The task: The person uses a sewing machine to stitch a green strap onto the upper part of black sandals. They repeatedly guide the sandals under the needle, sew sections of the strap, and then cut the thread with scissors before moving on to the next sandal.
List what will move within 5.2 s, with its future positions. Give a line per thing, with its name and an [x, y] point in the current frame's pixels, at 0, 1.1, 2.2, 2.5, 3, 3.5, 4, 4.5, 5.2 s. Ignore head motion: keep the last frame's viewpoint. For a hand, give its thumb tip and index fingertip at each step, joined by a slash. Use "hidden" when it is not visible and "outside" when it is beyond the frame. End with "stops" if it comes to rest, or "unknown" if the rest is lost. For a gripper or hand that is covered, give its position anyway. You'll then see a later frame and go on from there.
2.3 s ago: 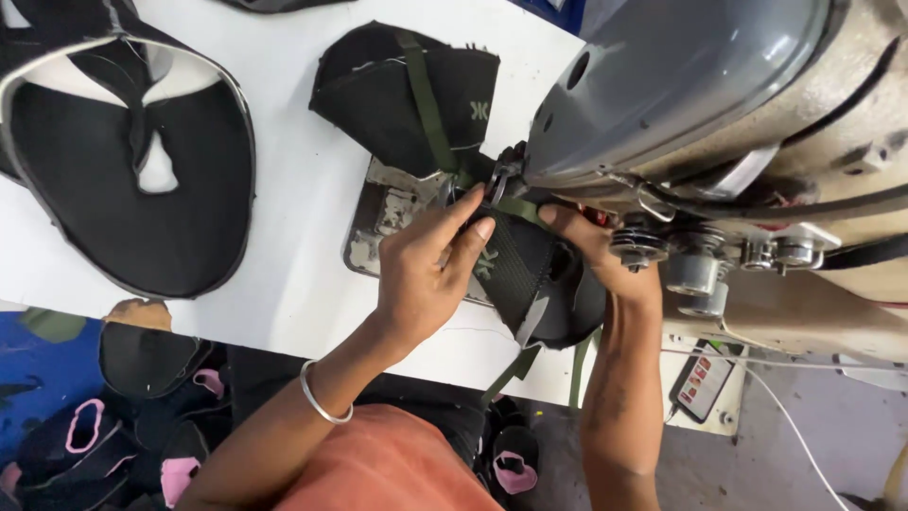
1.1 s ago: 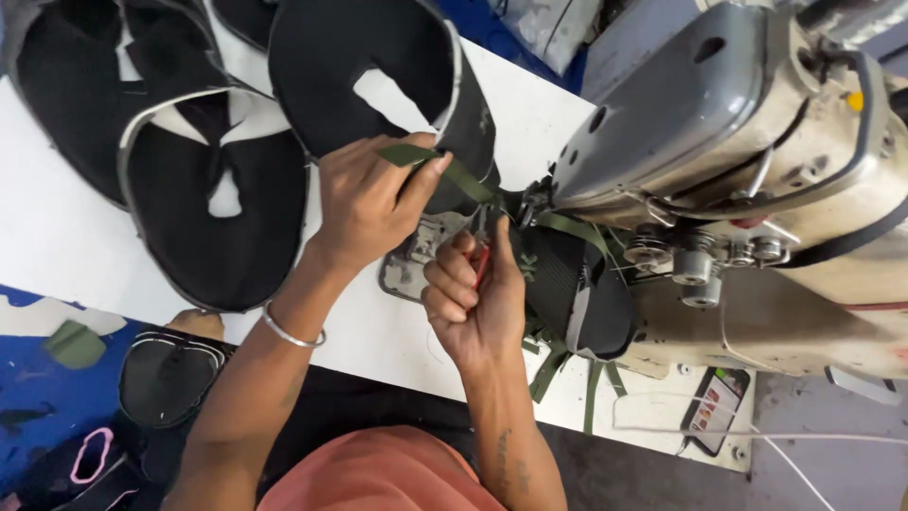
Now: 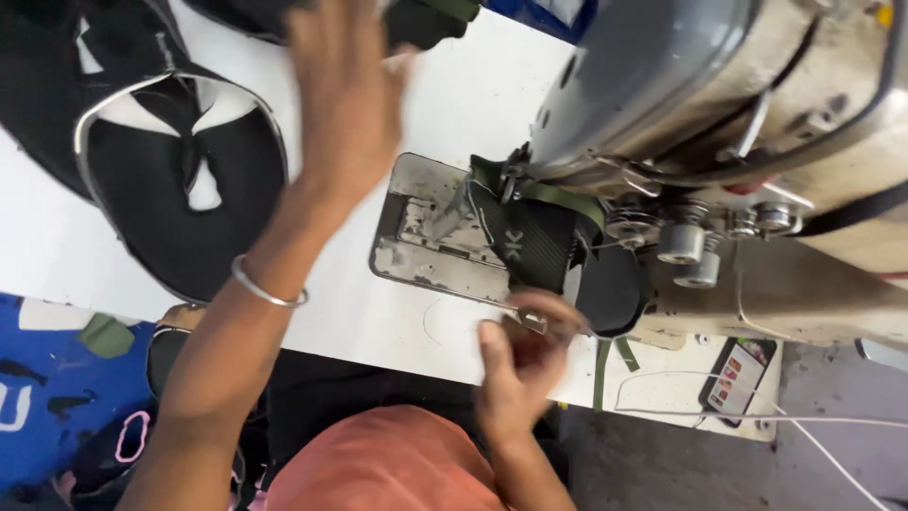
red-handled thread snips: [536, 321] [578, 225] [610, 261] [608, 295] [602, 385] [516, 392] [516, 343] [533, 358] [551, 291]
black shoe upper: [404, 17] [367, 35] stops
black shoe upper: [556, 255] [500, 145] [478, 134] stops
black shoe upper: [184, 185] [184, 185] [206, 217] [310, 300] [351, 356] [397, 404] [412, 411] [426, 412] [440, 346]
green strap: hidden hidden hidden hidden [534, 361] [450, 397] [440, 417] [442, 425] [459, 367]
left hand: [419, 73]/[393, 4] [499, 218]/[490, 175] [272, 271]/[216, 234] [289, 255]/[242, 231] [388, 311]/[394, 285] [437, 375]/[443, 335] [434, 396]/[445, 352] [439, 376]/[438, 343] [460, 289]/[461, 272]
right hand: [498, 311]/[525, 300] [544, 198]/[569, 185] [597, 263]/[614, 263] [627, 260]/[630, 266] [542, 383]/[550, 371] [468, 399]/[467, 394] [476, 368]/[480, 339] [470, 363]/[485, 359] [491, 284]/[504, 287]

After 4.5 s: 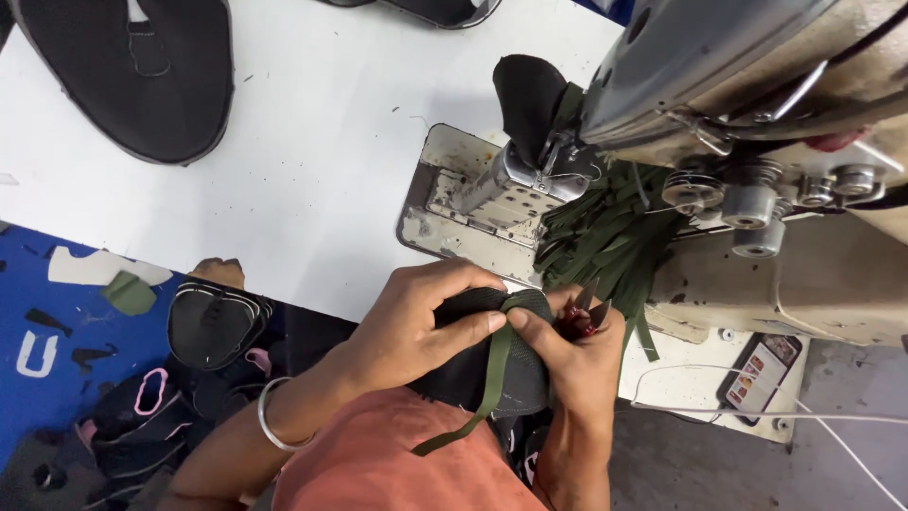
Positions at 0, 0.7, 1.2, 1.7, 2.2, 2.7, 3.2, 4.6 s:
red-handled thread snips: [582, 317] [605, 252] [604, 191] [805, 324] [588, 298] [573, 261] [564, 253] [588, 234]
black shoe upper: [482, 355] [502, 283] [504, 207] [487, 215] [546, 219] [516, 195] [508, 211] [489, 241]
green strap: [492, 372] [514, 312] [518, 245] [511, 240] [563, 219] [557, 176] [570, 199] [542, 226]
left hand: [499, 320]/[497, 290] [525, 237]/[527, 220] [531, 176]/[536, 154] [534, 171]/[526, 150] [517, 241]/[564, 183] [533, 238]/[535, 230] [548, 194]/[553, 188] [520, 236]/[535, 217]
right hand: [517, 318]/[533, 316] [545, 242]/[557, 246] [546, 178]/[583, 184] [791, 257]/[870, 274] [562, 279]/[632, 228] [575, 257]/[569, 189] [579, 245]/[568, 176] [563, 202]/[612, 169]

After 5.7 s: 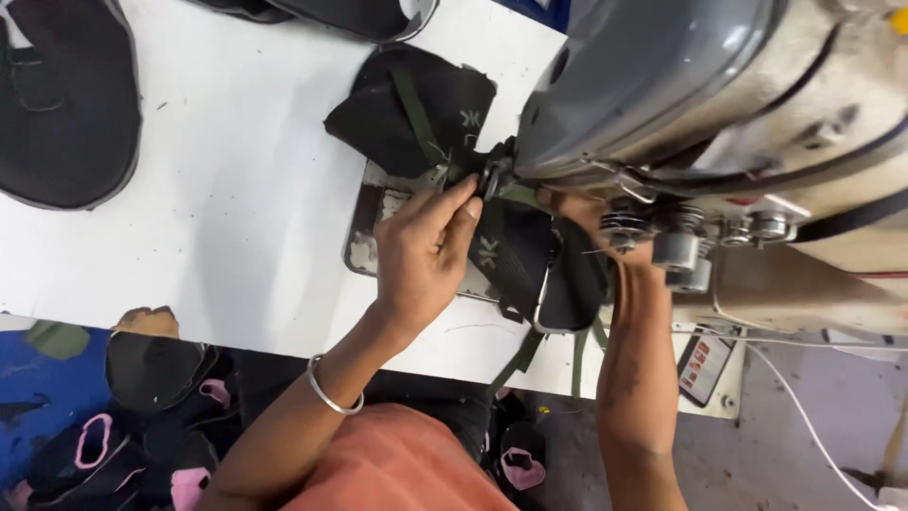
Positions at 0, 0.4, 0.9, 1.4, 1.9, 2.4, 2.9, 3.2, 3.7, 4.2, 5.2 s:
red-handled thread snips: hidden hidden [448, 240] [442, 235] [576, 299] [569, 233] [679, 320] [744, 372] [618, 258] [646, 237] [484, 401]
black shoe upper: [414, 111] [414, 111] [358, 78] [355, 51] [369, 16] stops
black shoe upper: [536, 263] [542, 276] [542, 276] [542, 276] [530, 240] [483, 143] [461, 140] [464, 118] [488, 126] stops
black shoe upper: [65, 97] [65, 97] [65, 97] [65, 97] [65, 97] [65, 97] [65, 97] [65, 97] [98, 44] [202, 398] [276, 478]
green strap: [528, 197] [552, 218] [552, 218] [552, 218] [533, 172] [517, 135] [499, 126] [499, 117] [522, 117] stops
left hand: [478, 207]/[476, 182] [446, 176]/[444, 142] [391, 128]/[362, 102] [364, 77]/[330, 50] [487, 195]/[512, 165] [481, 223]/[475, 181] [466, 209]/[461, 168] [458, 185]/[468, 148] [148, 118]/[83, 66] [245, 260]/[182, 238] [353, 313]/[382, 275]
right hand: [550, 207]/[550, 186] [661, 297]/[650, 275] [478, 216]/[433, 255] [468, 210]/[437, 255] [567, 304]/[582, 279] [519, 213]/[546, 201] [745, 313]/[799, 310] [779, 351]/[810, 352] [619, 256]/[626, 244] [627, 235]/[636, 234] [447, 415]/[444, 386]

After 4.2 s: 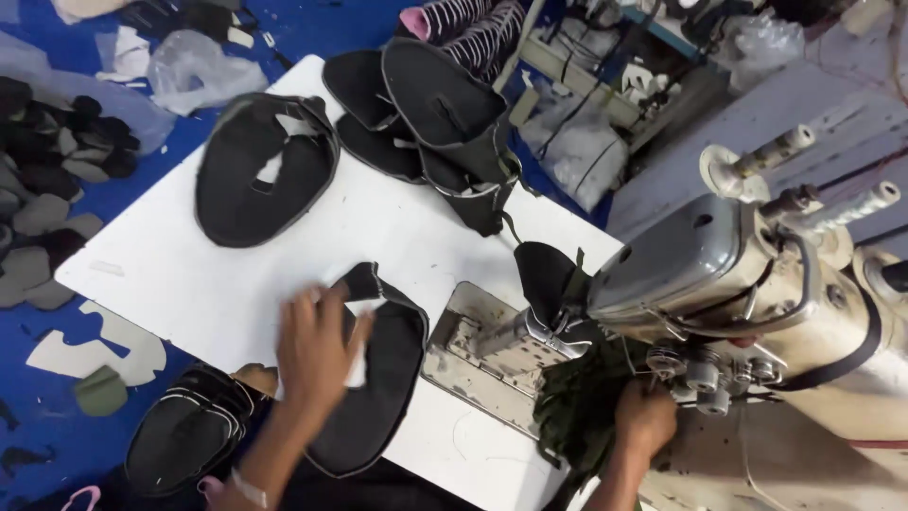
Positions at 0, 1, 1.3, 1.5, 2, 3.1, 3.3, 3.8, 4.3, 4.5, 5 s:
red-handled thread snips: [651, 386] [521, 468] [509, 496] [503, 502] [537, 418] [558, 395] [593, 345] [596, 334] outside [699, 476] [568, 390]
black shoe upper: [366, 369] [438, 400] [432, 386] [433, 384] [470, 427] [505, 381] [528, 346] [537, 331] [547, 338] [562, 347] [537, 326]
green strap: hidden [469, 398] [457, 422] [453, 424] [472, 459] [508, 408] [535, 368] [536, 355] [547, 352] [557, 350] [555, 362]
left hand: [371, 311]/[338, 286] [448, 356]/[472, 335] [458, 363]/[470, 335] [459, 366]/[468, 338] [487, 419]/[492, 380] [514, 365]/[514, 340] [543, 327]/[540, 318] [542, 314]/[542, 302] [554, 318]/[548, 302] [533, 351]/[557, 315] [542, 358]/[551, 343]
right hand: [635, 381]/[643, 384] [487, 474]/[488, 449] [471, 509]/[462, 488] outside/[463, 496] [491, 425]/[502, 427] [520, 379]/[531, 400] [547, 336]/[558, 350] [550, 319]/[574, 334] [769, 474]/[807, 489] [591, 415]/[655, 387] [557, 373]/[563, 331]

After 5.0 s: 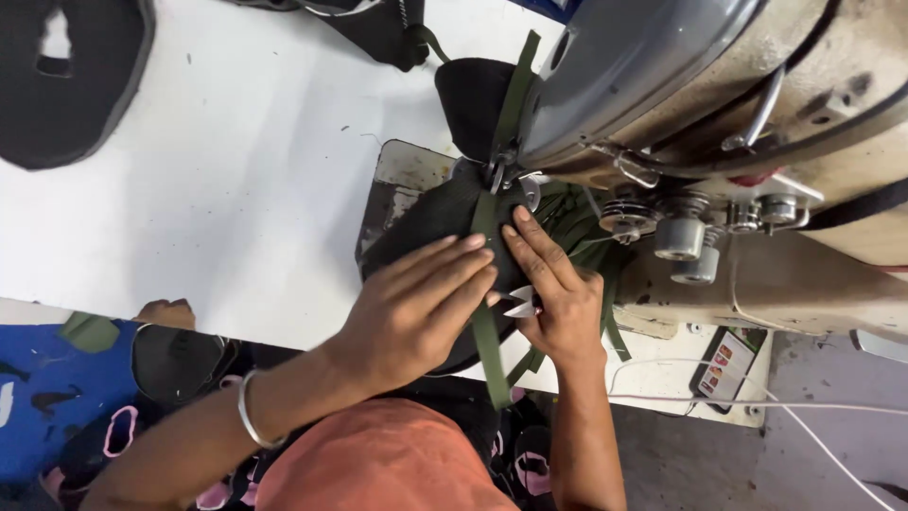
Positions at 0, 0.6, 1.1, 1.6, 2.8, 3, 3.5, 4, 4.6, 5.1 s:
red-handled thread snips: [525, 302] [532, 295] [529, 281] [583, 362] hidden hidden [485, 323] [453, 211] [501, 299] [560, 270]
black shoe upper: [376, 26] [376, 26] [376, 26] [376, 26] [376, 26] [376, 26] [376, 26] [376, 26] outside hidden
black shoe upper: [482, 106] [482, 106] [482, 106] [482, 106] [482, 106] [482, 106] [427, 89] [376, 96] outside hidden
black shoe upper: [447, 255] [463, 281] [449, 252] [468, 271] [525, 262] [524, 256] [540, 234] [540, 234] [540, 234] [528, 213]
green strap: [515, 94] [515, 94] [515, 94] [515, 94] [515, 94] [515, 94] [422, 95] [310, 125] outside hidden
green strap: [484, 298] [443, 190] [492, 291] [500, 291] [543, 210] [549, 210] [563, 187] [563, 187] [563, 187] [545, 162]
left hand: [475, 283]/[486, 257] [455, 253]/[439, 272] [472, 292]/[481, 264] [469, 290]/[482, 265] [476, 209]/[472, 176] [471, 206]/[466, 174] [406, 82]/[376, 53] [374, 141]/[330, 125] outside [501, 161]/[526, 155]
right hand: [512, 280]/[509, 227] [541, 299]/[513, 222] [535, 287]/[516, 209] [538, 307]/[560, 277] [542, 205]/[553, 182] [537, 207]/[548, 187] [518, 307]/[465, 332] [479, 179]/[444, 223] [484, 303]/[473, 313] [568, 281]/[577, 238]

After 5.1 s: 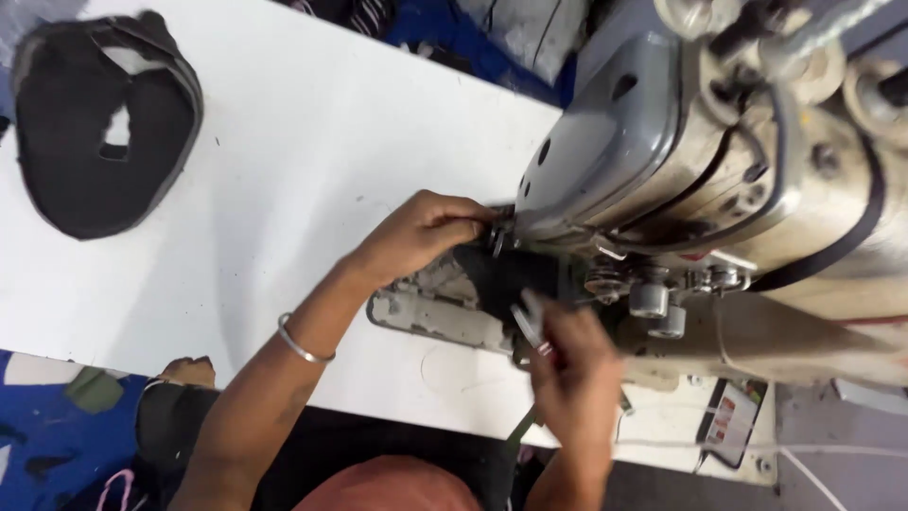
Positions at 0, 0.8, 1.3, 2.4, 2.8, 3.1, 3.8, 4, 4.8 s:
red-handled thread snips: [535, 329] [554, 255] [754, 410] [623, 310] [595, 289] [604, 300] [605, 308] [613, 315] [465, 441]
black shoe upper: [508, 277] [462, 196] [445, 181] [432, 183] stops
black shoe upper: [108, 125] [108, 125] [108, 125] [131, 289] [230, 383] [293, 381] [328, 471] [341, 481] [316, 463]
black shoe upper: hidden hidden hidden [116, 144] [143, 190] stops
green strap: [521, 232] [491, 197] [481, 186] [469, 174] stops
left hand: [479, 235]/[502, 229] [470, 267]/[467, 224] [471, 267]/[462, 213] [282, 282]/[208, 245] [276, 256]/[242, 241] [335, 264]/[310, 224] [360, 414]/[357, 395] [378, 426]/[379, 412] [366, 391]/[394, 367]
right hand: [543, 340]/[548, 301] [520, 241]/[547, 236] [771, 391]/[814, 391] [579, 273]/[596, 275] [587, 294]/[601, 291] [595, 302]/[604, 301] [584, 307]/[588, 300] [593, 309]/[596, 305] [427, 451]/[429, 451]

